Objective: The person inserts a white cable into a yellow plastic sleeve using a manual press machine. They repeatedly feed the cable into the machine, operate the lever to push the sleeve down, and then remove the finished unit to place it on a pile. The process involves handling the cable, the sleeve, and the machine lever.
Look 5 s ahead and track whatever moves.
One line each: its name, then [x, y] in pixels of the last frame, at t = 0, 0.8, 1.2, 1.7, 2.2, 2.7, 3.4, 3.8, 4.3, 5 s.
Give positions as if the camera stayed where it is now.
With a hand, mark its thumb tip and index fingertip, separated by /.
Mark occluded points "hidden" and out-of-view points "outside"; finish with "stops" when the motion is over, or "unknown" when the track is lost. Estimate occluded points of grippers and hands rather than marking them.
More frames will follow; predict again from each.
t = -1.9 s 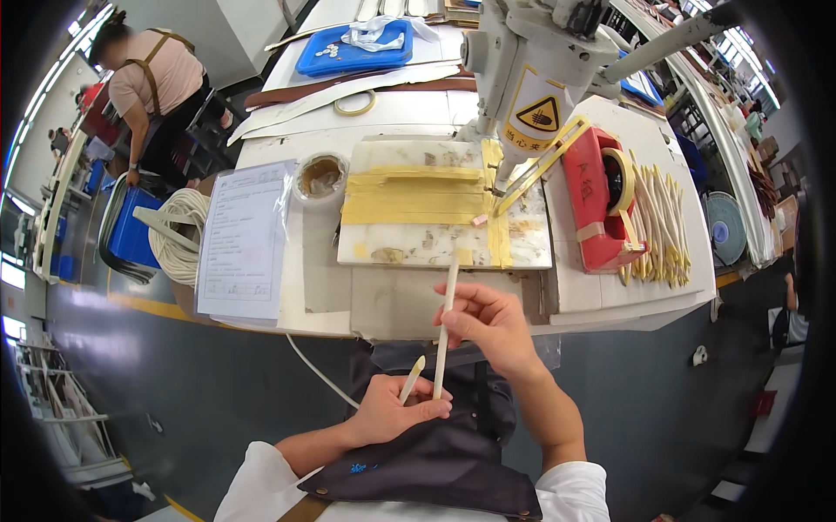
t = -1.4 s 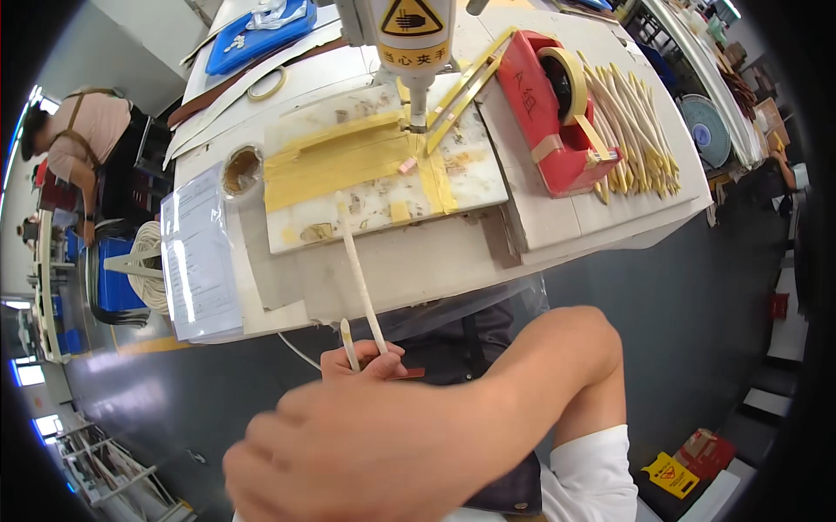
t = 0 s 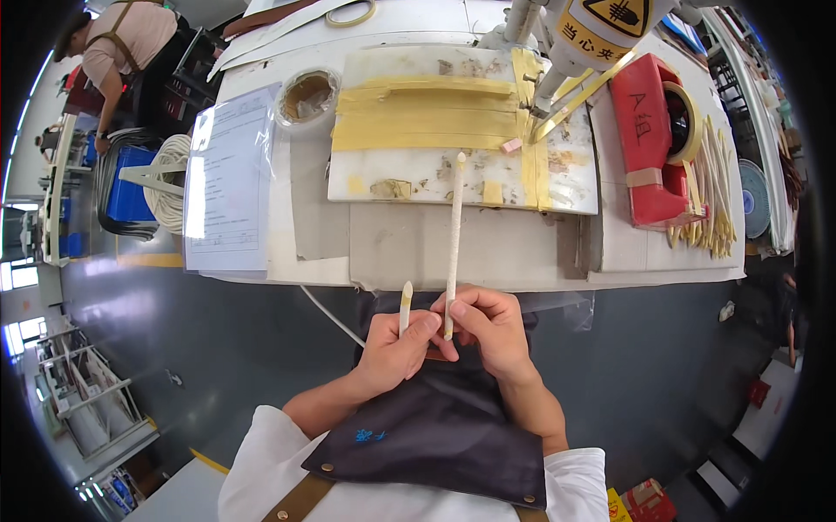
short white cord piece with yellow tips: [455, 245] [734, 340] [751, 202] hidden hidden hidden hidden hidden hidden hidden
long white cord: [404, 317] [392, 334] [440, 324] [378, 332] [388, 333] [403, 335] [434, 321] [398, 335] [399, 227] [352, 206]
left hand: [426, 317]/[450, 334] [376, 310]/[404, 328] [439, 331]/[444, 333] [464, 329]/[464, 326] [489, 331]/[489, 321] [499, 336]/[506, 322] [459, 320]/[461, 307] [434, 331]/[428, 310] [367, 250]/[356, 237] [283, 241]/[278, 228]
right hand: [452, 304]/[440, 311] [662, 363]/[659, 360] [751, 215]/[745, 218] [728, 232]/[723, 227] [727, 231]/[720, 228] [728, 228]/[721, 228] [739, 287]/[733, 277] [461, 343]/[455, 325] [514, 217]/[524, 205] [518, 184]/[522, 174]

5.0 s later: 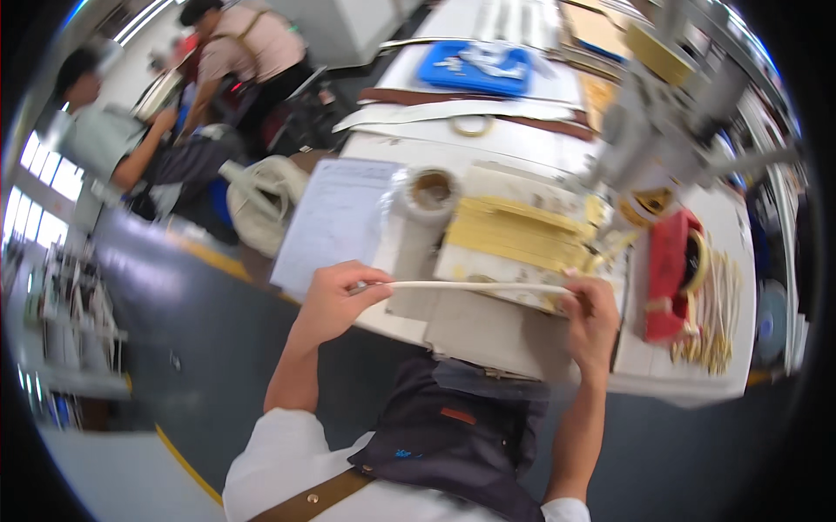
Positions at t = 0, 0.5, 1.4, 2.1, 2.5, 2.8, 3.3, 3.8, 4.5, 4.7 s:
long white cord: [451, 284] [415, 309] [373, 299] [379, 245] [435, 249] [486, 261] [493, 267] [490, 265] [495, 258] [443, 279]
left hand: [390, 291]/[389, 280] [335, 316]/[327, 308] [248, 276]/[253, 281] [261, 236]/[259, 238] [323, 252]/[318, 242] [440, 266]/[440, 250] [438, 262]/[449, 251] [433, 258]/[440, 247] [422, 247]/[424, 242] [411, 286]/[412, 281]
right hand: [569, 299]/[574, 292] [589, 295]/[591, 293] [585, 296]/[587, 292] [606, 287]/[605, 285] [574, 292]/[578, 288] [565, 291]/[570, 284] [564, 293]/[572, 284] [564, 291]/[570, 285] [577, 303]/[590, 294] [690, 319]/[699, 309]

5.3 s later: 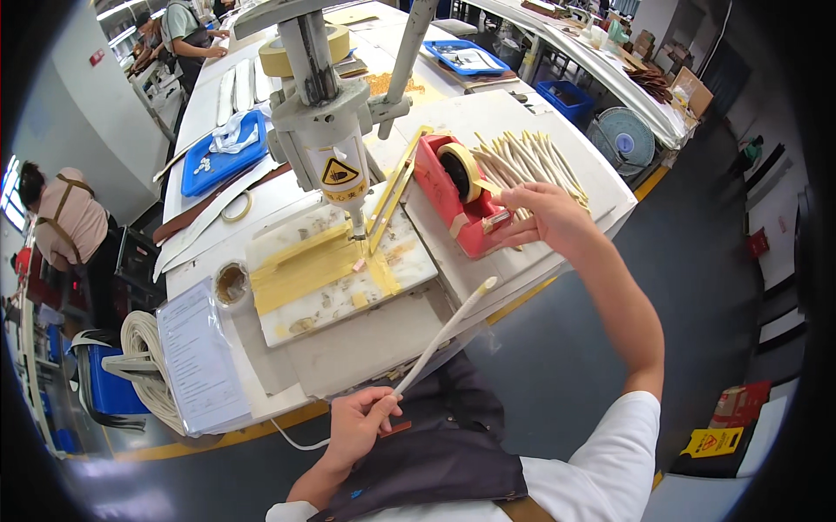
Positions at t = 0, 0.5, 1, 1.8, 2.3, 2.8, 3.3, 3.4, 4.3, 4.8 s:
long white cord: [413, 375] [392, 349] [402, 363] [413, 381] [426, 388] [437, 396] [416, 386] [416, 387] [406, 382] [405, 382]
strip of yellow masking tape: [491, 189] [501, 221] [434, 363] [408, 385] [426, 382] [433, 388] [425, 389] [419, 385] [409, 381] [407, 379]
left hand: [392, 398]/[398, 396] [378, 373]/[385, 370] [395, 374]/[401, 366] [404, 381]/[407, 380] [426, 396]/[412, 392] [432, 404]/[439, 414] [401, 398]/[401, 384] [400, 398]/[398, 384] [402, 392]/[403, 384] [403, 392]/[399, 385]
right hand: [508, 193]/[501, 199] [505, 235]/[507, 244] [438, 363]/[449, 362] [413, 385]/[418, 376] [433, 372]/[425, 368] [429, 378]/[419, 349] [426, 392]/[412, 375] [423, 397]/[415, 381] [407, 374]/[408, 337] [409, 383]/[403, 377]

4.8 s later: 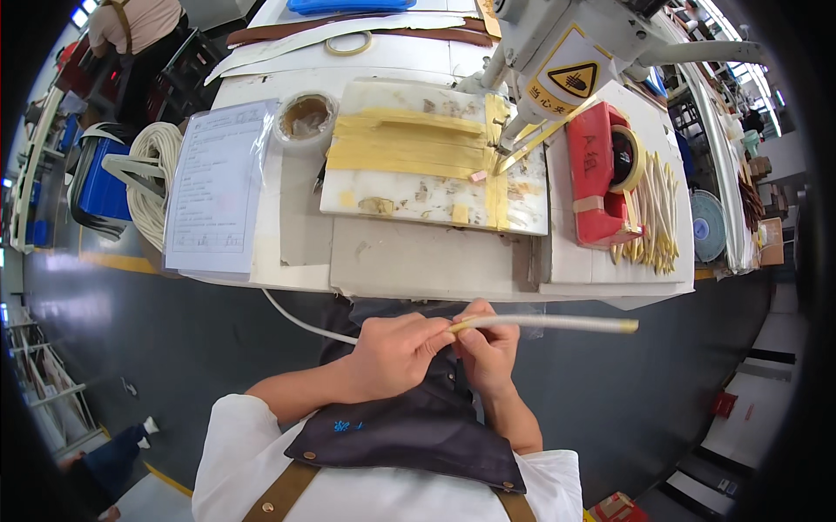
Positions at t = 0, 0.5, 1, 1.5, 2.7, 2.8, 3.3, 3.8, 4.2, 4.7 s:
long white cord: [456, 328] [441, 292] [432, 203] [440, 180] [460, 178] [463, 177] [464, 175] [458, 178] [402, 138] [420, 137]
short white cord piece with yellow tips: hidden hidden hidden hidden hidden hidden hidden hidden [503, 122] [521, 127]
press lever with red knob: [708, 52] [708, 52] [708, 52] [708, 52] [708, 52] [708, 52] [710, 51] [679, 159] [700, 12] [712, 47]
strip of yellow masking tape: [460, 326] [447, 289] [479, 188] [478, 169] [484, 166] [485, 166] [486, 164] hidden hidden hidden
left hand: [448, 337]/[449, 328] [423, 306]/[429, 300] [418, 219]/[419, 211] [421, 200]/[427, 190] [445, 187]/[450, 182] [447, 187]/[454, 179] [448, 185]/[454, 178] [441, 187]/[448, 180] [397, 153]/[399, 136] [417, 156]/[416, 136]
right hand: [460, 331]/[454, 321] [516, 239]/[490, 248] [517, 159]/[523, 169] [516, 138]/[536, 129] [521, 136]/[550, 128] [521, 136]/[550, 128] unknown

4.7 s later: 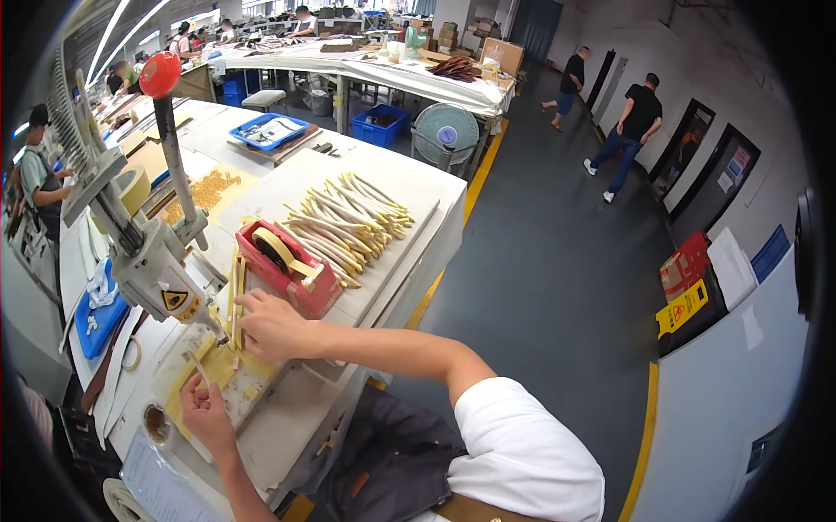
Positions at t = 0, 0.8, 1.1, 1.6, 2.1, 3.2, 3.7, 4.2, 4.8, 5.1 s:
long white cord: [202, 375] [204, 371] [229, 408] [317, 482] [306, 484] [299, 458] [296, 497] [210, 430] stops
short white cord piece with yellow tips: [232, 300] [264, 328] [280, 370] [297, 397] [331, 235] hidden hidden hidden hidden hidden
left hand: [213, 386]/[201, 376] [217, 383]/[202, 371] [244, 416]/[246, 403] [346, 460]/[351, 453] [325, 471]/[326, 453] [311, 462]/[310, 456] outside [204, 456]/[198, 453] [207, 452]/[201, 447] [206, 458]/[202, 455]
right hand: [248, 341]/[244, 332] [245, 336]/[238, 332] [251, 332]/[246, 310] [256, 352]/[249, 340] [320, 187]/[315, 167] [299, 449]/[294, 442] [327, 432]/[313, 426] [249, 378]/[247, 367] stops

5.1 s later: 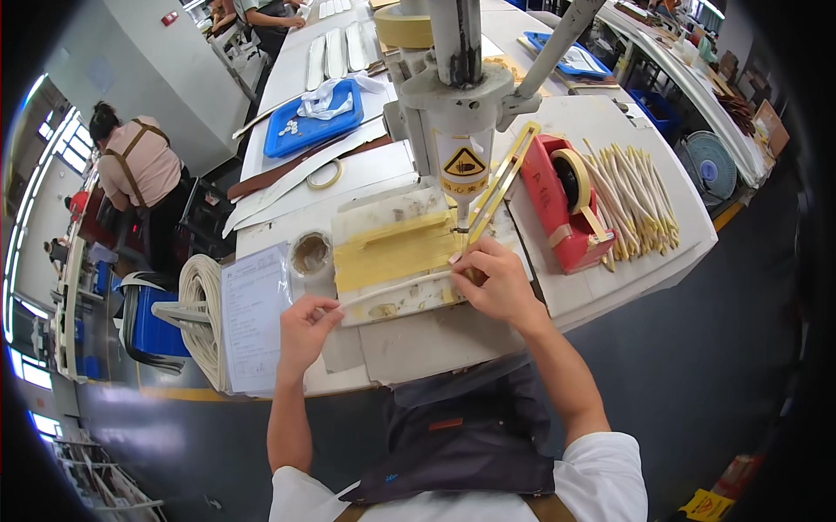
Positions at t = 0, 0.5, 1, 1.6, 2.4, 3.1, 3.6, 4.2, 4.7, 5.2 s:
long white cord: [362, 298] [358, 294] [373, 328] [463, 384] [478, 364] [491, 379] [504, 392] [514, 400] [502, 384] [504, 386]
strip of yellow masking tape: hidden hidden hidden [594, 199] [609, 256] [493, 383] [502, 395] [516, 391] [515, 390] [507, 385]
left hand: [338, 312]/[336, 306] [333, 309]/[333, 304] [352, 353]/[354, 350] [442, 397]/[450, 397] [466, 374]/[476, 373] [485, 389]/[489, 373] [498, 395]/[495, 389] [508, 405]/[510, 420] [493, 395]/[493, 379] [500, 400]/[496, 387]
right hand: [457, 276]/[462, 270] [458, 275]/[459, 267] [591, 210]/[591, 202] [601, 209]/[595, 219] [615, 258]/[611, 268] [497, 387]/[504, 385] [512, 400]/[513, 389] [518, 375]/[513, 335] [517, 406]/[504, 371] [513, 383]/[508, 378]

